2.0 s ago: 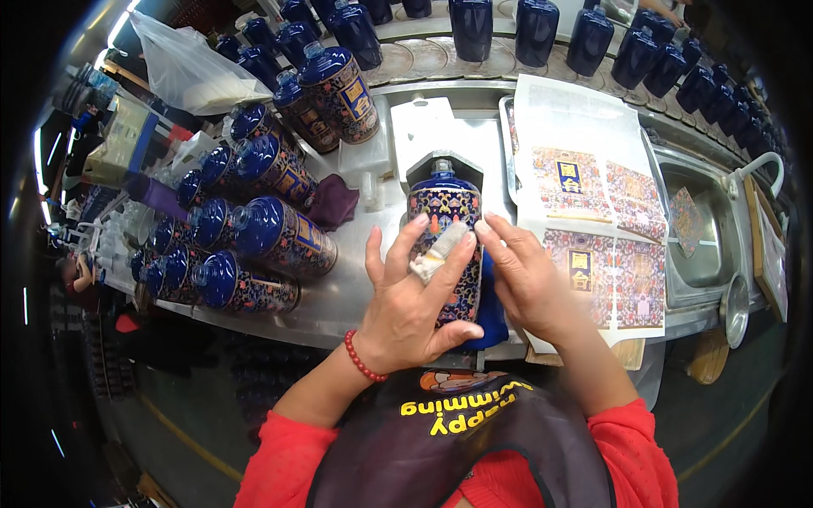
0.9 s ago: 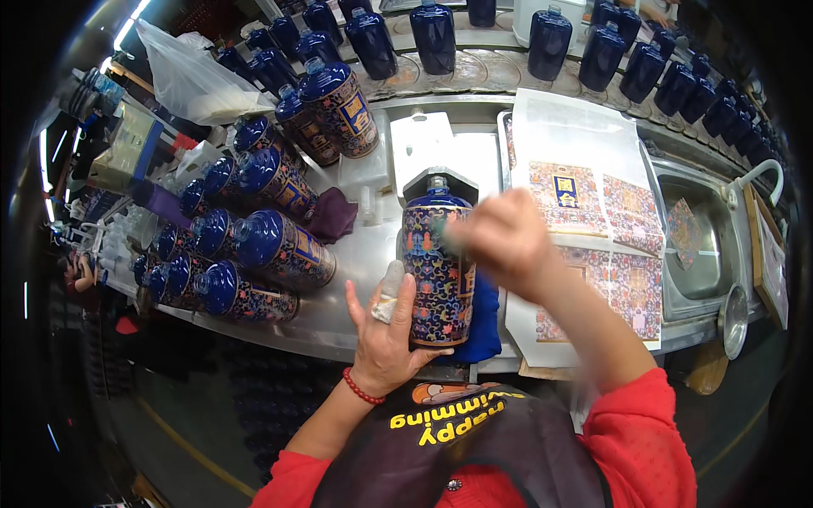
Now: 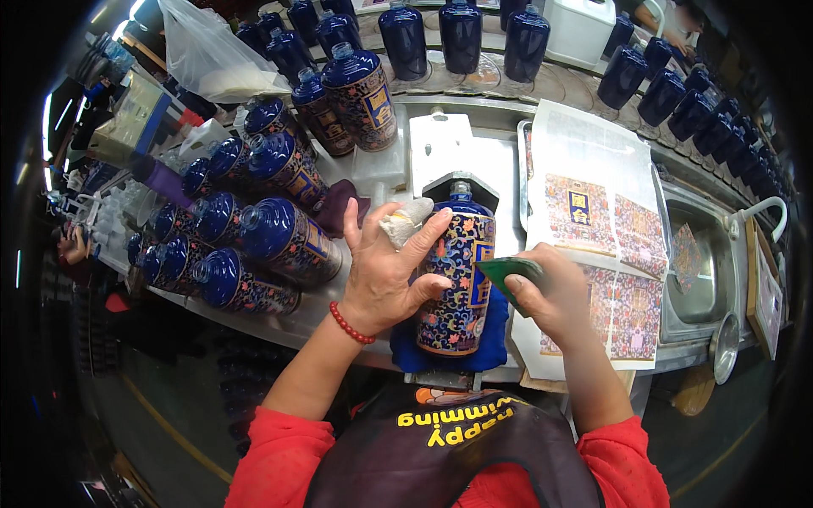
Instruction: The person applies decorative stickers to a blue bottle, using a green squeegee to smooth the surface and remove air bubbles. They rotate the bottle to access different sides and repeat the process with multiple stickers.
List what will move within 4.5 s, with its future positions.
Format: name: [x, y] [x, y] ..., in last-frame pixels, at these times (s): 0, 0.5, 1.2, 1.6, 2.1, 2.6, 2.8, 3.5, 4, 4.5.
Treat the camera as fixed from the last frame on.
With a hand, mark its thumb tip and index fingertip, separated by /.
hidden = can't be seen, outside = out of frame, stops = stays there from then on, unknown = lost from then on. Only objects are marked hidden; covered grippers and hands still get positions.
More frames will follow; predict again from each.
green squeegee: [508, 277] [510, 280] [510, 277] [510, 277] [511, 277] [512, 278] [512, 268] [489, 270] [455, 385] [443, 259]
left hand: [456, 291]/[444, 215] [454, 286]/[439, 214] [450, 276]/[427, 210] [453, 274]/[434, 211] [450, 275]/[430, 211] [456, 279]/[435, 212] [440, 288]/[420, 225] [448, 345]/[426, 282] [449, 345]/[412, 279] [451, 348]/[417, 282]
right hand: [509, 283]/[514, 269] [512, 285]/[515, 270] [511, 282]/[514, 264] [512, 282]/[515, 265] [513, 281]/[516, 267] [515, 284]/[518, 269] [510, 268]/[514, 246] [489, 287]/[485, 273] [473, 362]/[465, 352] [462, 269]/[471, 258]

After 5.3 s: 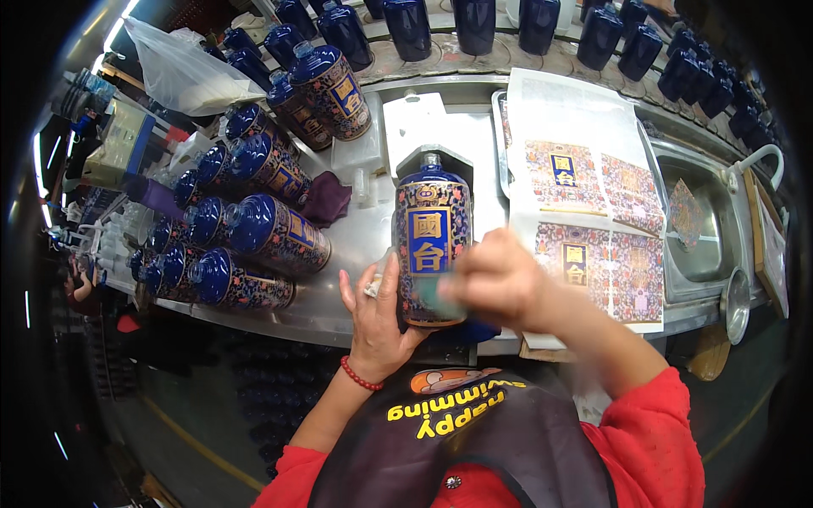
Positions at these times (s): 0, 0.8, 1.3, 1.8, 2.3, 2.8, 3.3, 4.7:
green squeegee: [438, 296] [474, 258] [499, 273] [497, 262] [504, 260] [501, 267] [489, 275] [488, 279]
left hand: [443, 324]/[390, 256] [446, 321]/[395, 252] [442, 321]/[407, 261] [453, 340]/[433, 270] [473, 337]/[446, 254] [457, 338]/[415, 250] [446, 319]/[410, 250] [454, 314]/[427, 243]
right hand: [463, 288]/[447, 285] [477, 279]/[465, 259] [499, 286]/[504, 270] [499, 269]/[503, 259] [503, 266]/[509, 254] [499, 275]/[506, 255] [486, 280]/[492, 262] [487, 282]/[490, 262]

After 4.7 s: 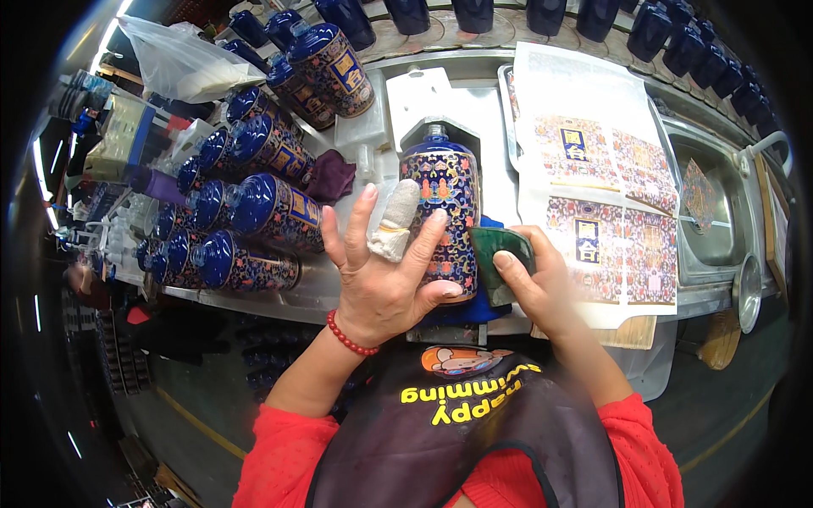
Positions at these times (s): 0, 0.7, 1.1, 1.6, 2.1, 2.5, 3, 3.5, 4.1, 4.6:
green squeegee: [498, 254] hidden hidden hidden [445, 247] [425, 298] [454, 256] [478, 289] [504, 292] [503, 288]
left hand: [462, 290]/[433, 216] [462, 295]/[428, 206] [471, 295]/[425, 189] [464, 313]/[424, 216] [458, 334]/[448, 279] [430, 311]/[387, 256] [453, 295]/[402, 226] [452, 301]/[399, 226] [451, 309]/[406, 231] [438, 317]/[441, 285]
right hand: [496, 257]/[499, 238] [485, 251]/[453, 212] [481, 239]/[451, 195] [486, 264]/[456, 228] [485, 256]/[474, 247] [454, 309]/[425, 296] [478, 288]/[458, 273] [498, 306]/[484, 285] [500, 303]/[500, 281] [501, 299]/[504, 278]

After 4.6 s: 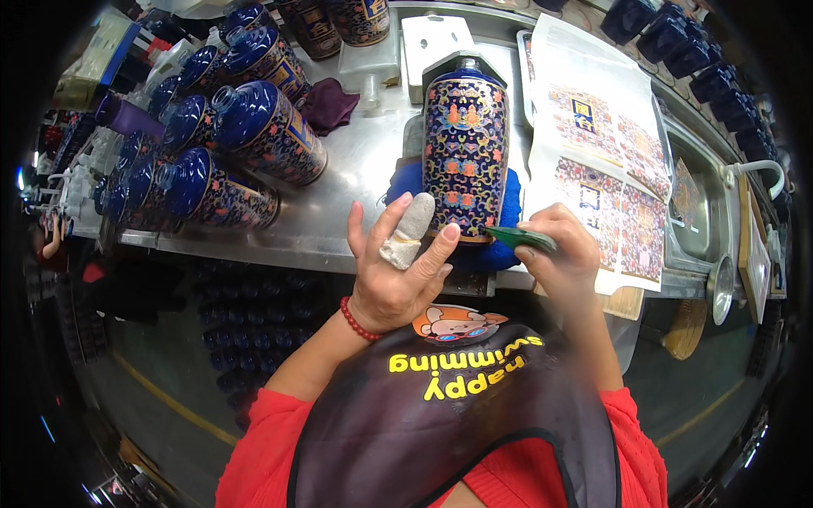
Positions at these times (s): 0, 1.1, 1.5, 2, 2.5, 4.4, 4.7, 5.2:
green squeegee: [518, 237] [490, 239] [526, 250] hidden hidden [529, 242] [527, 240] [504, 238]
left hand: [441, 264]/[454, 228] [449, 221]/[420, 150] [453, 224]/[419, 152] [446, 225]/[422, 154] [446, 273]/[433, 217] [461, 239]/[439, 175] [454, 238]/[429, 175] [454, 279]/[480, 272]
right hand: [514, 249]/[521, 226] [510, 256]/[503, 238] [517, 260]/[524, 239] [511, 261]/[476, 237] [514, 257]/[481, 226] [506, 261]/[483, 238] [510, 260]/[487, 235] [512, 249]/[508, 214]

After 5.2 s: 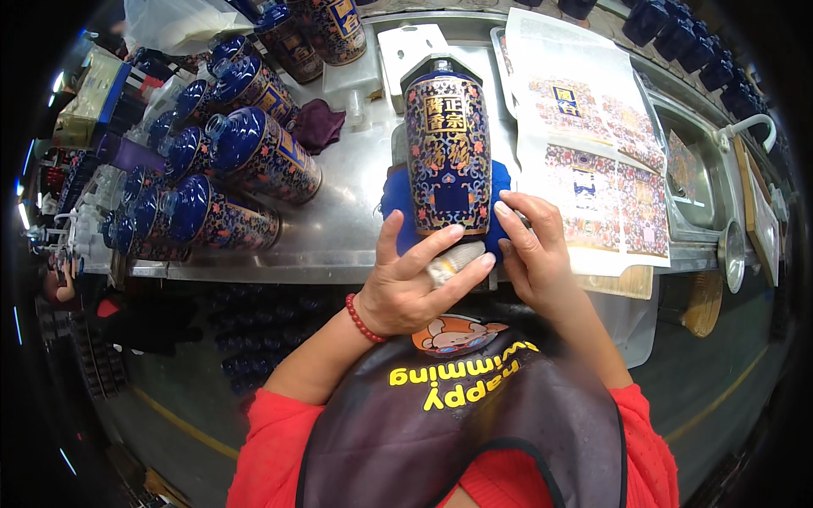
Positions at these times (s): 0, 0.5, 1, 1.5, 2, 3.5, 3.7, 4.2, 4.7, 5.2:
green squeegee: [498, 229] [470, 230] [503, 198] [465, 151] [442, 126] [504, 145] [505, 143] [500, 199] [484, 222] [464, 96]
left hand: [455, 277]/[478, 265] [441, 245]/[433, 186] [460, 265]/[459, 189] [424, 148]/[425, 93] [466, 253]/[434, 172] [485, 245]/[441, 116] [476, 260]/[434, 142] [468, 248]/[419, 139] [470, 252]/[417, 144] [466, 253]/[412, 152]
right hand: [511, 242]/[499, 205] [497, 250]/[490, 231] [500, 196]/[504, 182] [466, 148]/[466, 124] [447, 111]/[447, 92] [503, 131]/[503, 138] [504, 129]/[504, 134] [505, 236]/[496, 210] [480, 221]/[470, 197] [468, 119]/[471, 106]

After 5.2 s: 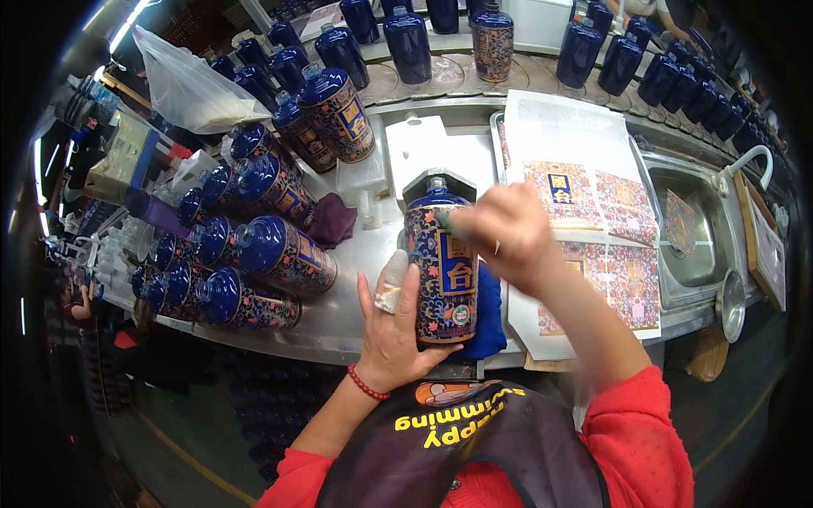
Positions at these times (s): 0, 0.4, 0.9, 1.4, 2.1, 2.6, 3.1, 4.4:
green squeegee: [452, 222] [476, 240] [497, 251] [500, 259] [497, 271] [447, 305] [498, 256] [505, 275]
left hand: [460, 345]/[411, 265] [452, 352]/[400, 266] [460, 338]/[409, 260] [454, 334]/[446, 280] [454, 340]/[412, 270] [444, 344]/[397, 269] [433, 303]/[435, 231] [442, 331]/[402, 272]
right hand: [455, 243]/[457, 233] [476, 232]/[479, 219] [493, 246]/[494, 236] [497, 253]/[498, 243] [493, 275]/[496, 262] [466, 296]/[460, 284] [492, 269]/[494, 255] [496, 283]/[503, 267]

